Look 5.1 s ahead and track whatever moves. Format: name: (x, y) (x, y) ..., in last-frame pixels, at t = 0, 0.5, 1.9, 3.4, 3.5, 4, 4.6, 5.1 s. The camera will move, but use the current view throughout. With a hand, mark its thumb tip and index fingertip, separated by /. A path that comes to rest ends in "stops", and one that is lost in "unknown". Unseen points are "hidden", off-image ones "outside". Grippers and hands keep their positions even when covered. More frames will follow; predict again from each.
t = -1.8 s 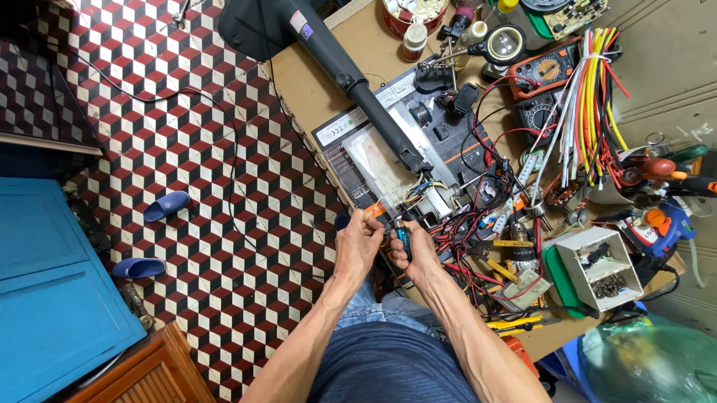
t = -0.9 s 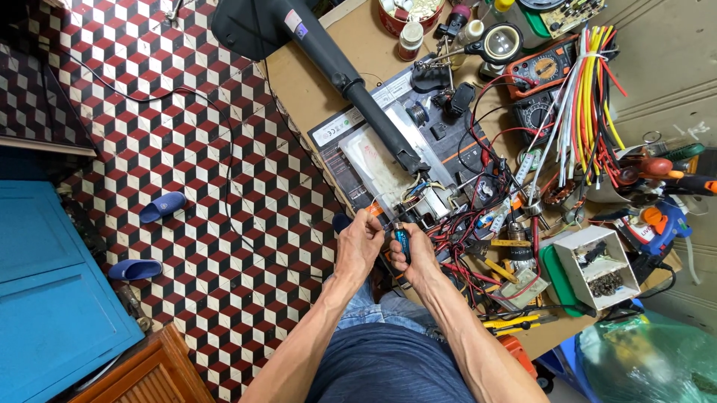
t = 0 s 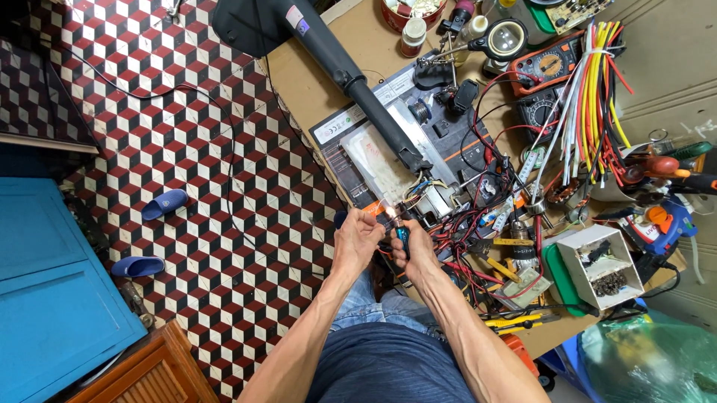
blue lighter: (402, 235) (410, 232) (440, 279) (458, 275) (463, 277) (488, 244) stops
left hand: (381, 226)/(372, 223) (382, 228)/(372, 226) (367, 234)/(346, 218) (373, 157)/(373, 154) (376, 156)/(375, 153) (402, 197)/(402, 198) (400, 211)/(403, 213) (399, 206)/(399, 205)
right hand: (404, 221)/(396, 234) (412, 219)/(403, 230) (432, 268)/(429, 267) (471, 257)/(468, 253) (477, 254)/(474, 252) (484, 245)/(494, 242) (454, 256)/(452, 251) (449, 264)/(444, 256)

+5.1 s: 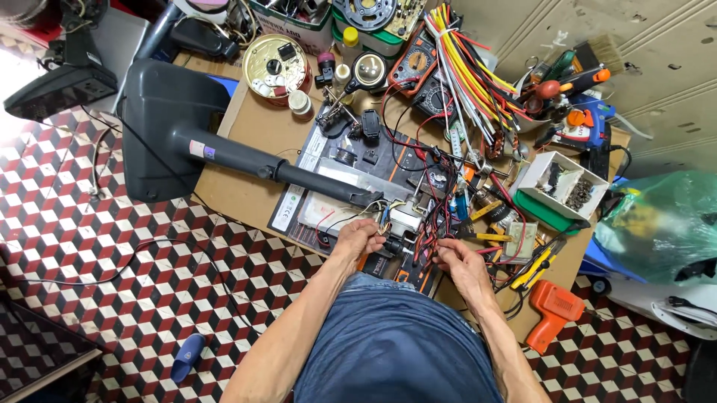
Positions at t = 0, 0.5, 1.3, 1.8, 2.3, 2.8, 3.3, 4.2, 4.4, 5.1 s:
dark gray fan stand with motor and wiring: (262, 166) (262, 166) (262, 166) (267, 165) (269, 155) (272, 157) (273, 156) (274, 149) (274, 142) (258, 136)
left hand: (377, 225)/(376, 223) (366, 221)/(369, 217) (336, 211)/(342, 215) (348, 207)/(351, 179) (353, 211)/(356, 190) (364, 200)/(360, 177) (354, 187)/(361, 174) (362, 196)/(369, 163) (362, 210)/(361, 172) (335, 210)/(341, 215)
right hand: (444, 250)/(437, 244) (439, 254)/(433, 248) (433, 263)/(427, 258) (427, 215)/(424, 219) (428, 203)/(424, 209) (434, 187)/(427, 199) (434, 188)/(427, 193) (432, 187)/(426, 192) (433, 188)/(426, 194) (419, 195)/(414, 201)

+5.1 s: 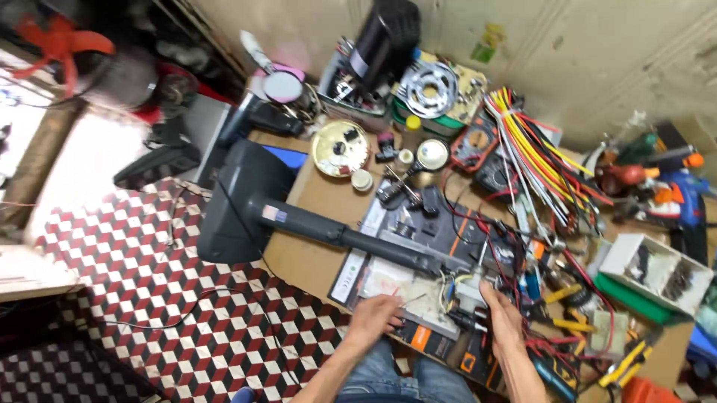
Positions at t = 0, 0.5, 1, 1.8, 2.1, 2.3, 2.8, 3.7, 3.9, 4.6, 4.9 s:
dark gray fan stand with motor and wiring: (325, 229) (317, 229) (316, 224) (316, 224) (316, 224) (315, 227) (337, 237) (322, 246) (321, 243) (322, 228) (322, 228)
tangle of red and black test leads: (523, 297) (523, 297) (523, 297) (523, 297) (523, 297) (523, 297) (523, 297) (529, 320) (535, 321) (524, 315) (519, 291)
left hand: (397, 302)/(402, 305) (325, 214)/(326, 216) (338, 160)/(339, 156) (337, 148)/(336, 139) (336, 149)/(336, 141) (334, 149)/(335, 139) (456, 324)/(472, 278) (474, 322)/(477, 279) (476, 322)/(481, 279) (442, 342)/(429, 298) (376, 313)/(375, 294)
right hand: (485, 287)/(478, 289) (487, 280)/(483, 285) (499, 280)/(493, 283) (499, 280)/(496, 283) (496, 279)/(495, 282) (487, 272)/(487, 274) (557, 366)/(540, 357) (518, 344)/(531, 360) (538, 341)/(537, 360) (489, 339)/(494, 325) (480, 337)/(492, 322)

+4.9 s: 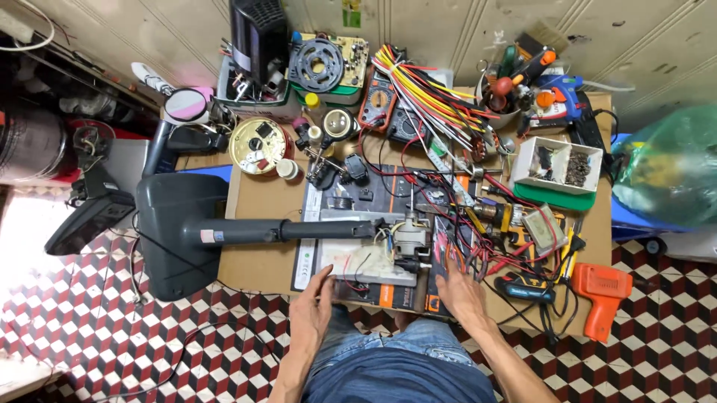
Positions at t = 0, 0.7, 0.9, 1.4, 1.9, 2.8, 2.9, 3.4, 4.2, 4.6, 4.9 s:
left hand: (330, 283)/(327, 267) (245, 162)/(243, 155) (253, 161)/(243, 149) (259, 159)/(258, 155) (267, 159)/(268, 153) (266, 162)/(263, 157) (266, 162)/(264, 159) (263, 164)/(265, 157) (266, 166)/(269, 163) (260, 155)/(260, 155) (241, 138)/(244, 135)
right hand: (439, 279)/(448, 262) (332, 254)/(352, 242) (328, 256)/(343, 244) (320, 214)/(338, 206) (320, 215)/(334, 205) (316, 215)/(329, 205) stops

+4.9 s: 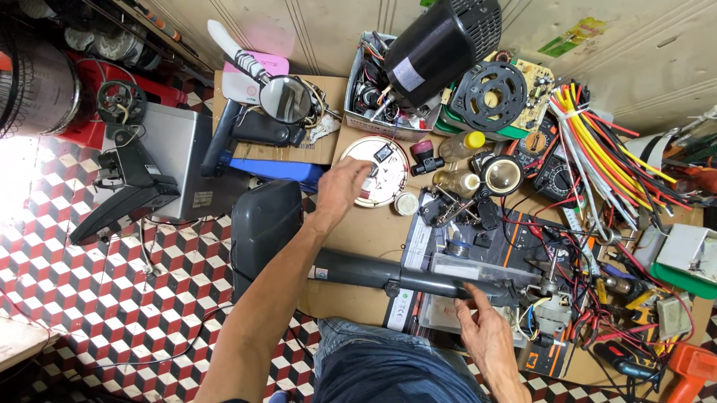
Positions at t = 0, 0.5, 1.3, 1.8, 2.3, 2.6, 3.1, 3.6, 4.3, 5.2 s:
left hand: (367, 170)/(368, 164) (369, 204)/(359, 182) (371, 205)/(370, 190) (396, 199)/(398, 189) (386, 183)/(388, 177) (384, 190)/(382, 182) (383, 184)/(385, 176) (387, 179)/(384, 177) (376, 187)/(373, 179) (344, 174)/(340, 167)

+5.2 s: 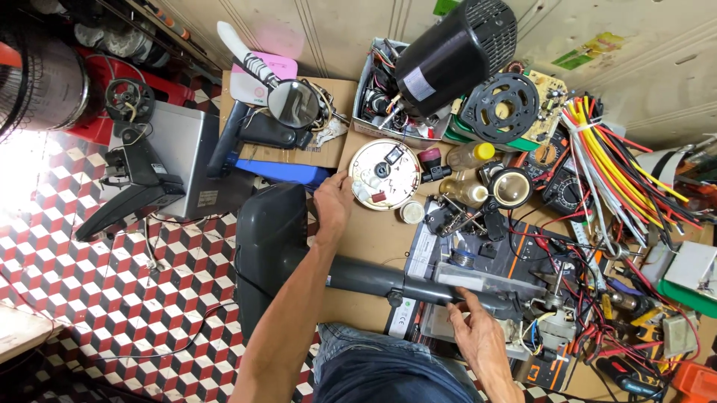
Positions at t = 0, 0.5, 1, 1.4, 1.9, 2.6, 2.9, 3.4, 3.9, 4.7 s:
small black rectangular capacitor: (393, 154) (393, 154) (393, 154) (385, 149) hidden hidden hidden (364, 156) stops
left hand: (349, 178)/(345, 171) (372, 189)/(365, 168) (393, 168)/(383, 146) (385, 161)/(379, 145) (384, 167)/(381, 153) (385, 159)/(386, 147) (391, 164)/(386, 155) (396, 181)/(399, 169) (393, 208)/(404, 195) (388, 203)/(402, 207)
right hand: (452, 309)/(459, 289) (441, 300)/(449, 279) (439, 294)/(446, 273) (442, 292)/(450, 271) (440, 292)/(448, 271) (443, 291)/(451, 271) (448, 292)/(455, 272) (447, 295)/(455, 274) (434, 306)/(443, 285) (435, 307)/(444, 285)

